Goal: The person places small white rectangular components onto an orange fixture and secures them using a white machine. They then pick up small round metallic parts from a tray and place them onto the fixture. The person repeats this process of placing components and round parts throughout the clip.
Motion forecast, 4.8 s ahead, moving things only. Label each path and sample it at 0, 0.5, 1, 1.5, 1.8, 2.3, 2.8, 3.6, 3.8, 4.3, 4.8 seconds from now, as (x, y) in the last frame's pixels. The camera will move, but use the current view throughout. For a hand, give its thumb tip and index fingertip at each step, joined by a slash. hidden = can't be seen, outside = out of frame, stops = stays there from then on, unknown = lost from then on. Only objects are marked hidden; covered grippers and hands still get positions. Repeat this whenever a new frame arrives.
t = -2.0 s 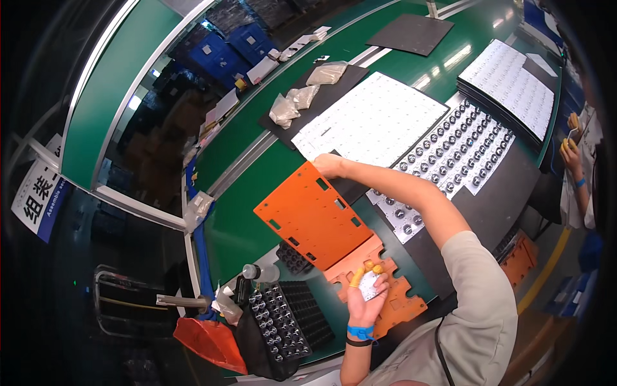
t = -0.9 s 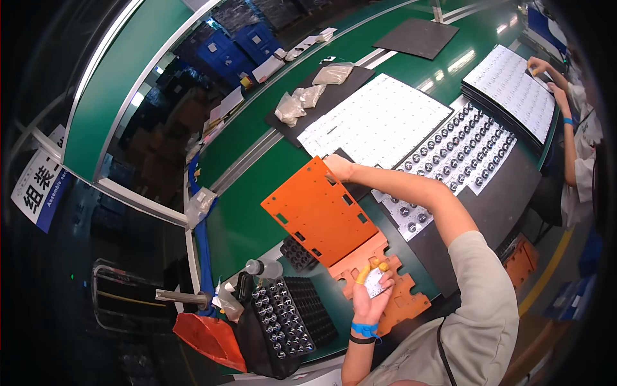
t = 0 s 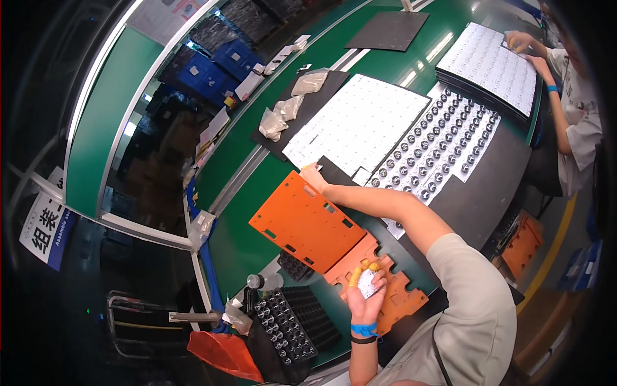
stack of small white boards: (367, 284) (370, 280) (383, 274) (385, 282) (381, 282) hidden hidden (368, 334) (367, 336) (368, 334) (371, 339)
round black metallic part: hidden hidden hidden hidden hidden hidden hidden hidden hidden (293, 338) (375, 328)
left hand: (358, 269)/(364, 264) (358, 266)/(365, 260) (363, 260)/(384, 247) (374, 264)/(384, 256) (372, 271)/(378, 263) (417, 291)/(415, 289) (422, 297)/(424, 288) (349, 328)/(358, 319) (347, 331)/(358, 320) (348, 329)/(358, 317) (351, 336)/(365, 308)
right hand: (305, 184)/(307, 178) (326, 171)/(329, 169) (401, 272)/(401, 267) (410, 298)/(406, 291) (417, 300)/(412, 296) (419, 310)/(415, 307) (412, 314)/(407, 313) (316, 337)/(308, 329) (293, 336)/(294, 325) (300, 343)/(299, 330) (384, 331)/(375, 321)

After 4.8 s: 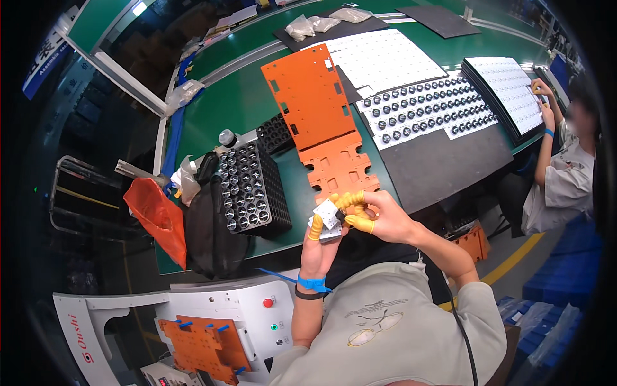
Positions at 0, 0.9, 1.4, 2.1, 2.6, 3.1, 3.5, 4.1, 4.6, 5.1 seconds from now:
stack of small white boards: (330, 231) (338, 240) (338, 219) (337, 200) (323, 213) (315, 236) (317, 237) (317, 237) (325, 245) (322, 241)
small white square board: (327, 212) (341, 218) (348, 203) (356, 148) stops
round black metallic part: (341, 214) (347, 222) (355, 209) hidden hidden hidden hidden hidden hidden hidden
left hand: (314, 215)/(333, 196) (332, 220)/(345, 211) (352, 212)/(350, 198) (352, 191)/(349, 181) (318, 200)/(327, 192) (307, 224)/(316, 215) (306, 228)/(318, 218) (331, 238)/(329, 208) (349, 249)/(330, 212) (353, 243)/(331, 207)
right hand: (349, 221)/(343, 207) (356, 226)/(353, 214) (363, 221)/(367, 210) (364, 147)/(370, 154) (360, 148)/(373, 148) (245, 194)/(253, 181) (240, 191)/(249, 179) (353, 226)/(348, 212) (358, 233)/(347, 220) (364, 233)/(350, 219)

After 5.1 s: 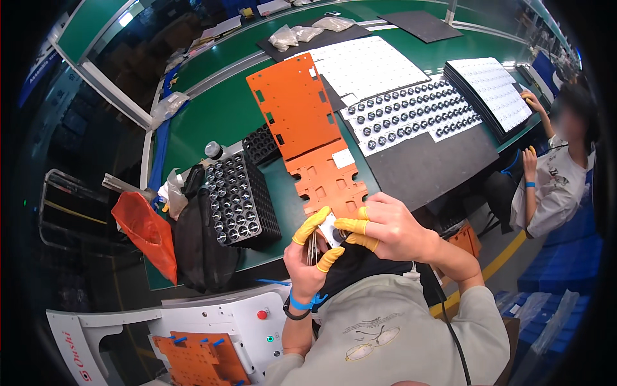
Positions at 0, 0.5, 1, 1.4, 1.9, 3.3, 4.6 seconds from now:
stack of small white boards: (313, 249) (332, 263) (332, 230) (324, 221) (321, 226) (301, 250) hidden
small white square board: (330, 231) (351, 245) (344, 215) (358, 174) (351, 177) stops
small white square board: hidden hidden hidden hidden hidden (316, 242) (344, 235)
round black metallic part: (338, 234) (359, 244) hidden hidden hidden hidden hidden
left hand: (345, 249)/(320, 215) (366, 264)/(345, 230) (353, 224)/(344, 206) (341, 212)/(339, 203) (323, 223)/(325, 211) (313, 254)/(308, 221) (355, 241)/(346, 217)
right hand: (356, 239)/(341, 226) (370, 249)/(365, 237) (358, 231)/(358, 209) (362, 171)/(375, 179) (357, 176)/(373, 172) (334, 252)/(330, 236) (352, 235)/(355, 226)

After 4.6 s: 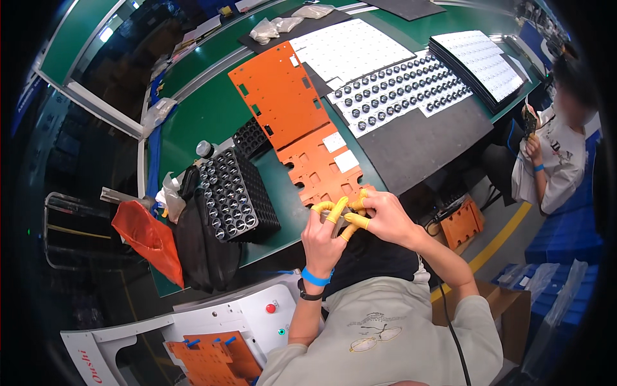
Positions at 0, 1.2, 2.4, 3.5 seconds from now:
stack of small white boards: hidden (306, 232) (293, 238) (296, 245)
small white square board: (339, 218) hidden (358, 181) (358, 181)
round black metallic part: hidden hidden (293, 209) (315, 231)
left hand: (354, 224)/(342, 201) (306, 224)/(313, 211) (306, 239)/(293, 213) (322, 238)/(308, 214)
right hand: (349, 218)/(352, 209) (327, 178)/(336, 174) (300, 214)/(298, 202) (328, 238)/(318, 226)

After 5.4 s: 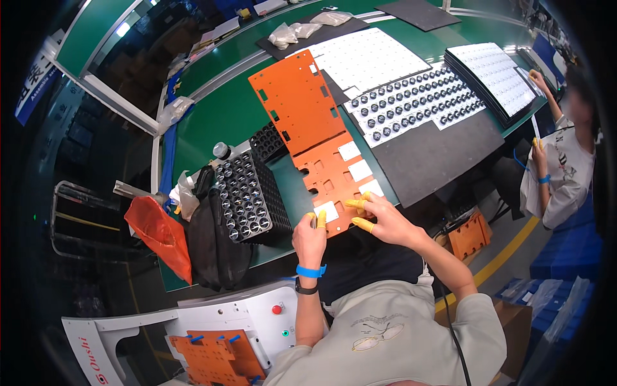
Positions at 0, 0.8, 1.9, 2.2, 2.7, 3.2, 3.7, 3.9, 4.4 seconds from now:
stack of small white boards: hidden (302, 254) (309, 252) (320, 258) (322, 257) (325, 252) (328, 247) (323, 246) hidden
small white square board: hidden hidden (319, 241) (328, 244) (336, 250) (339, 244) (357, 233) (352, 231) (325, 206)
round black metallic part: hidden hidden (325, 238) (334, 243) (341, 244) (339, 235) (354, 228) hidden hidden
left hand: (320, 215)/(314, 220) (307, 253)/(307, 237) (325, 252)/(325, 219) (339, 258)/(330, 222) (340, 253)/(345, 226) (326, 238)/(347, 227) (341, 237)/(348, 233) (347, 236)/(342, 228) (318, 207)/(313, 213)
right hand: (356, 222)/(349, 203) (234, 175)/(245, 165) (334, 247)/(327, 229) (341, 251)/(335, 232) (350, 252)/(346, 233) (347, 256)/(344, 228) (351, 236)/(351, 218) (350, 239)/(347, 224) (365, 221)/(356, 217)

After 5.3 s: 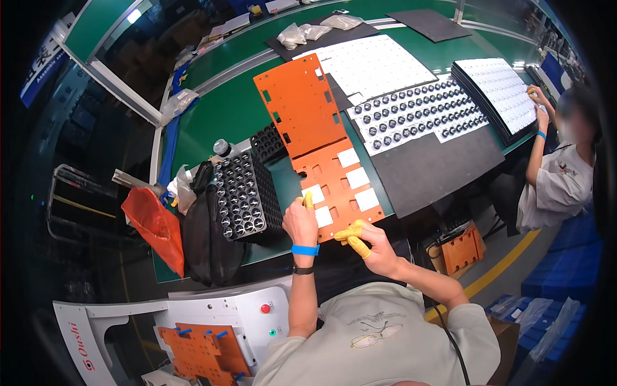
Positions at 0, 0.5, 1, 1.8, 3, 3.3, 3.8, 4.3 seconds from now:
small white square board: hidden hidden hidden (306, 260) (347, 238) (350, 236) (309, 177) (302, 174)
round black metallic part: hidden hidden hidden (311, 256) (345, 231) (348, 233) hidden hidden
left hand: (308, 197)/(304, 206) (303, 231)/(294, 220) (296, 264)/(310, 250) (296, 274)/(295, 239) (323, 232)/(343, 219) (351, 242)/(348, 221) (306, 177)/(298, 186) (296, 180)/(293, 184)
right hand: (347, 242)/(340, 237) (264, 190)/(261, 176) (234, 160)/(233, 150) (323, 263)/(306, 249) (351, 239)/(339, 220) (353, 240)/(341, 223) (377, 217)/(374, 189) (380, 215)/(375, 197)

